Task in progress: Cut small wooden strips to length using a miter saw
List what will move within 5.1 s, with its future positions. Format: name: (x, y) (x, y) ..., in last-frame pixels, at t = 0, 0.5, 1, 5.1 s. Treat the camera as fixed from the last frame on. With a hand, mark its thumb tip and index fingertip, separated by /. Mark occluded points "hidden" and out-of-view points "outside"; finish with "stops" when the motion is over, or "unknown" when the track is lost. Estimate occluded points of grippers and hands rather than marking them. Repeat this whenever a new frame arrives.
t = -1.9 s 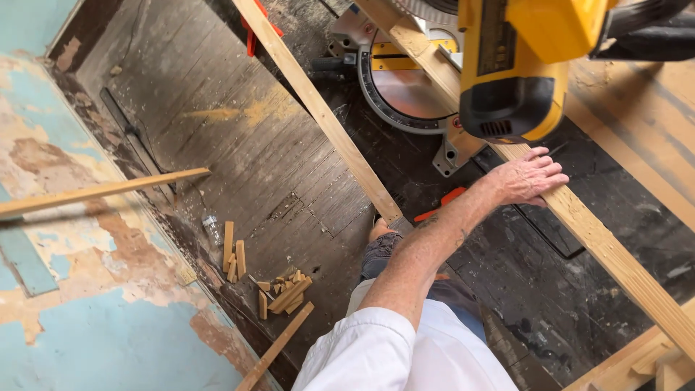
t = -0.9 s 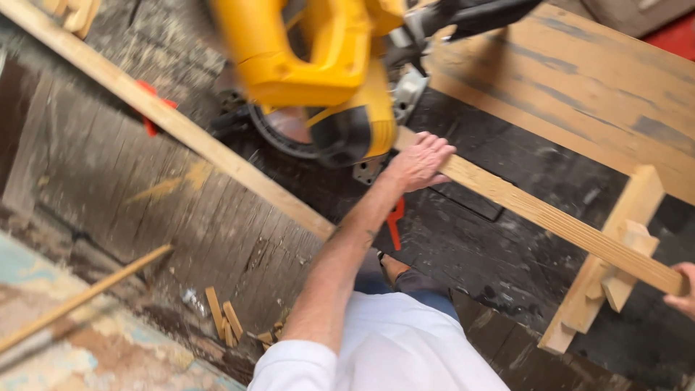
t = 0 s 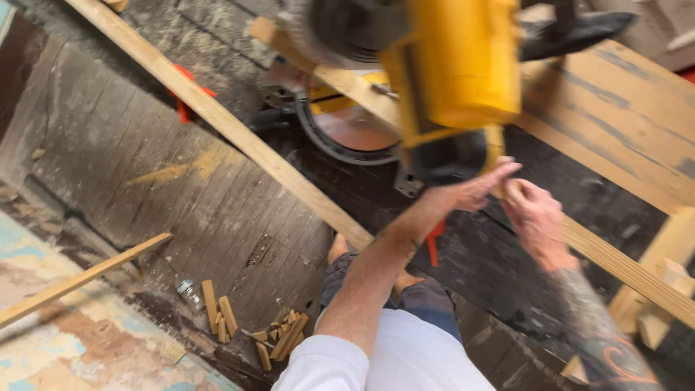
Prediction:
left hand: (485, 194)/(509, 169) (329, 107)/(331, 70) (318, 104)/(330, 74) (287, 83)/(290, 55)
right hand: (505, 201)/(506, 187) (508, 207)/(519, 210) (508, 229)/(529, 240) (590, 283)/(604, 263)

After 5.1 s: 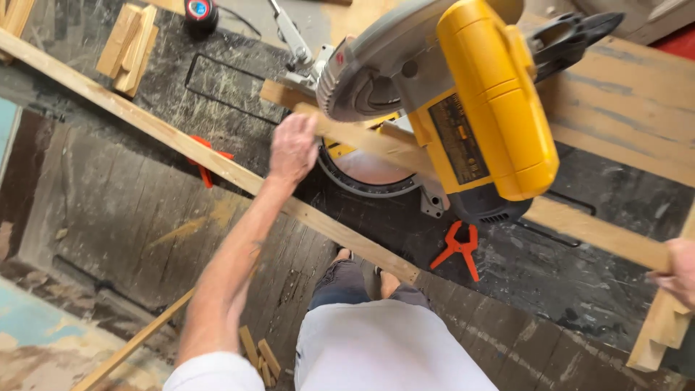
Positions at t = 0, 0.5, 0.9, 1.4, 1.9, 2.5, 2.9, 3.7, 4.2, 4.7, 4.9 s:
long pine wood strip: (521, 205) (375, 217) (169, 183) (216, 167) (176, 101) (183, 75) (186, 67) (170, 46) (198, 54) (222, 69) (233, 77)
left hand: (311, 144)/(311, 119) (356, 250)/(368, 199) (155, 181)/(153, 161) (85, 128)/(74, 70) (81, 85)/(86, 67) (90, 49)/(95, 31) (95, 47)/(102, 30) (104, 35)/outside (196, 62)/(214, 52) (205, 71)/(216, 40) (226, 88)/(243, 57)
right hand: (646, 275)/(655, 254) (447, 267)/(459, 245) (251, 249)/(256, 185) (156, 153)/(167, 139) (81, 80)/(90, 58) (124, 53)/(159, 48) (140, 48)/(172, 42) (150, 44)/(176, 40) (171, 23)/(178, 28) (377, 138)/(394, 134) (379, 138)/(392, 137)

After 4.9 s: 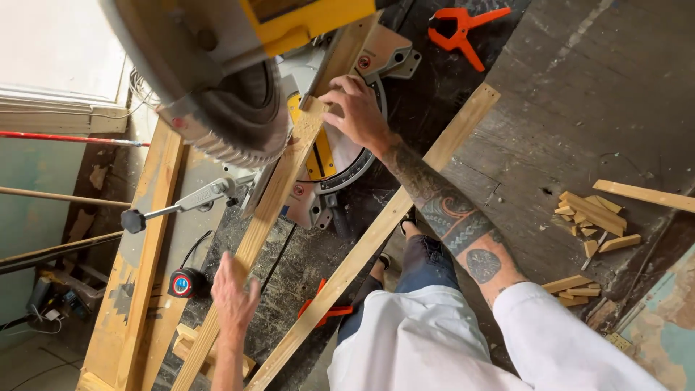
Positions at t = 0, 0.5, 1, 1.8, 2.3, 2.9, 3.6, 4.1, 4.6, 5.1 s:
long pine wood strip: (241, 266) (235, 279) (229, 281) (215, 293) (197, 315) (196, 318) (201, 305) (194, 310) stops
gray hold-down clamp with black knob: (198, 197) (198, 197) (198, 197) (198, 197) (196, 199) (236, 211) (247, 203) (238, 209) (239, 209) (230, 215)
left hand: (255, 276)/(226, 253) (282, 228)/(259, 225) (278, 222)/(259, 224) (282, 223)/(257, 219) (169, 209)/(165, 203) (244, 242)/(246, 233) (267, 232)/(240, 216) (263, 235)/(206, 185) (263, 227)/(204, 188) (245, 252)/(208, 186)
right hand: (323, 117)/(324, 102) (326, 119)/(318, 102) (325, 117)/(317, 99) (360, 117)/(364, 116) (349, 121)/(359, 112) (339, 124)/(357, 116) (327, 123)/(324, 109) (321, 125)/(314, 107) (322, 124)/(320, 112) (324, 124)/(317, 106)

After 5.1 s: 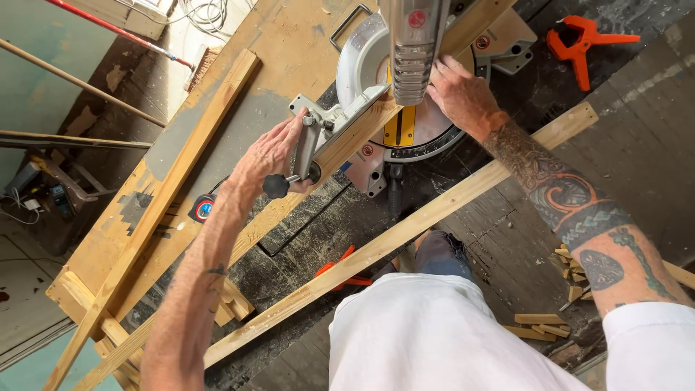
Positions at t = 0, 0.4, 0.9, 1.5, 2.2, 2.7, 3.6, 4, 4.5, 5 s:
long pine wood strip: (250, 235) (251, 230) (259, 225) (252, 226) (252, 226) (254, 220) (250, 233) (257, 229) (245, 236) (250, 231)
left hand: (319, 190)/(301, 112) (310, 138)/(312, 106) (319, 128)/(316, 114) (324, 132)/(322, 114) (326, 131)/(323, 114) (328, 131)/(324, 113) (315, 198)/(300, 178) (320, 185)/(299, 182) (328, 177)/(305, 165) (328, 177)/(307, 162)
right hand: (427, 87)/(429, 67) (425, 87)/(428, 66) (424, 91)/(428, 65) (393, 115)/(391, 104) (343, 128)/(336, 115) (395, 105)/(418, 67) (437, 106)/(428, 93) (460, 135)/(452, 123) (467, 153)/(456, 147) (418, 108)/(404, 104)

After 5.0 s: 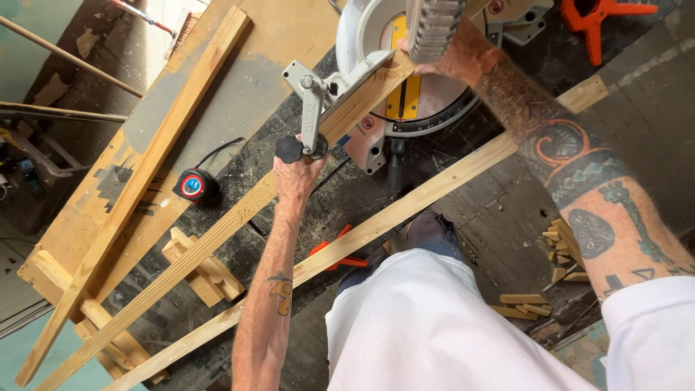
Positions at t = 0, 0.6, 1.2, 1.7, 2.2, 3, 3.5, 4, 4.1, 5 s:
long pine wood strip: (245, 210) (251, 196) (270, 186) (256, 203) (243, 198) (206, 270) (202, 269) (228, 225) stops
yellow and gray miter saw: (415, 54) (415, 54) (415, 54) (415, 54) (441, 20) (454, 60) (453, 78) (428, 67) (416, 66) (374, 62)
left hand: (326, 155)/(304, 138) (378, 159)/(363, 128) (388, 79)/(367, 49) (395, 98)/(380, 66) (358, 70)/(357, 69) (362, 82)/(370, 62) (361, 76)/(375, 53) (377, 67)/(376, 65) (378, 64)/(372, 59) (385, 77)/(376, 56)
right hand: (426, 81)/(411, 77) (405, 32)/(389, 30) (537, 44)/(523, 52) unknown

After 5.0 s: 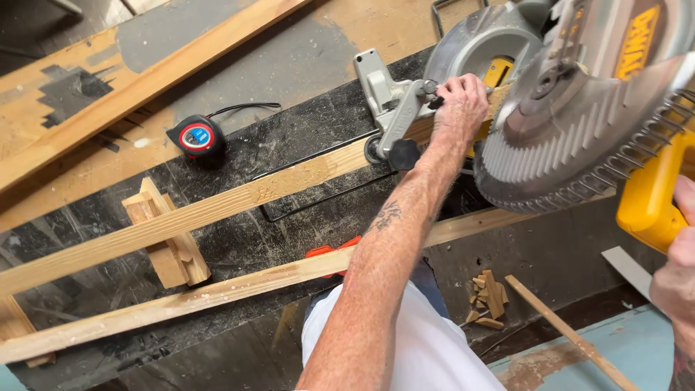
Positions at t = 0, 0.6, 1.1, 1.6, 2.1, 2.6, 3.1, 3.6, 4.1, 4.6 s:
long pine wood strip: (255, 193) (293, 179) (294, 169) (320, 179) (329, 177) (335, 177) (355, 181) (309, 190) (279, 184) (287, 181)
yellow and gray miter saw: (565, 103) (656, 121) outside (656, 89) (591, 70) stops
left hand: (459, 104)/(463, 81) (456, 103)/(462, 84) (415, 105)/(420, 87) (454, 127)/(459, 85) (453, 129)/(459, 84) (461, 133)/(454, 95) (459, 132)/(452, 109) (469, 105)/(476, 86) (371, 170)/(357, 126) (361, 170)/(369, 135)
right hand: (681, 214)/(650, 174) outside outside unknown

